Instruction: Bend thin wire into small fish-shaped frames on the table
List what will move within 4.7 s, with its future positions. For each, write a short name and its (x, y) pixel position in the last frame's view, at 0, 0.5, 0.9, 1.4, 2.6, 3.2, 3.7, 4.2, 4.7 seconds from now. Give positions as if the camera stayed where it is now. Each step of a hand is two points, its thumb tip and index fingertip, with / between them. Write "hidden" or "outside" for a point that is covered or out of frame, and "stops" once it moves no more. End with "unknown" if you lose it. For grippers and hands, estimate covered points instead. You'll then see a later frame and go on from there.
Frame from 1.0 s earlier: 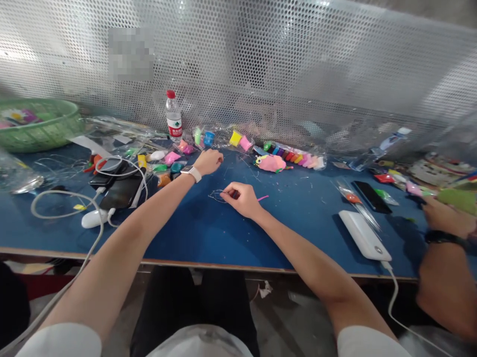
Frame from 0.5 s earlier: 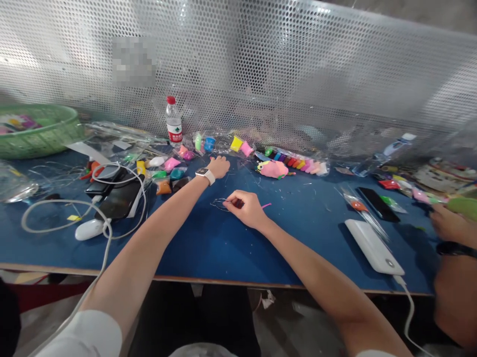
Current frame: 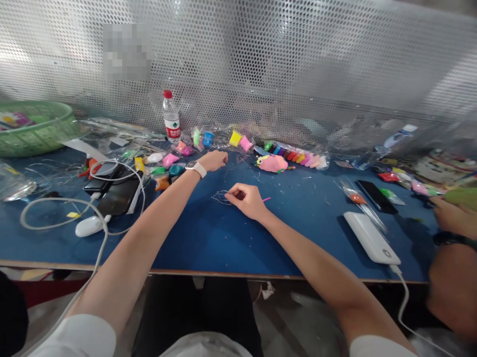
fish-shaped wire frame: (221, 197) (221, 198) (221, 198) (211, 216) (239, 181) (227, 186) stops
short thin wire piece: hidden hidden hidden hidden (258, 173) (254, 168) (249, 172) (245, 176) (245, 171)
left hand: (222, 164)/(225, 164) (214, 164)/(216, 164) (229, 166)/(228, 165) (242, 177)/(243, 178) (240, 180)/(235, 184) (239, 167)/(243, 163) (245, 168)/(246, 168) (245, 175)/(245, 177) (246, 165)/(244, 165)
right hand: (224, 195)/(228, 198) (224, 196)/(228, 200) (224, 196)/(228, 200) (216, 216)/(221, 220) (260, 175)/(261, 174) (256, 170)/(257, 172) (248, 178)/(249, 180) (242, 185)/(240, 186) (246, 177)/(244, 179)

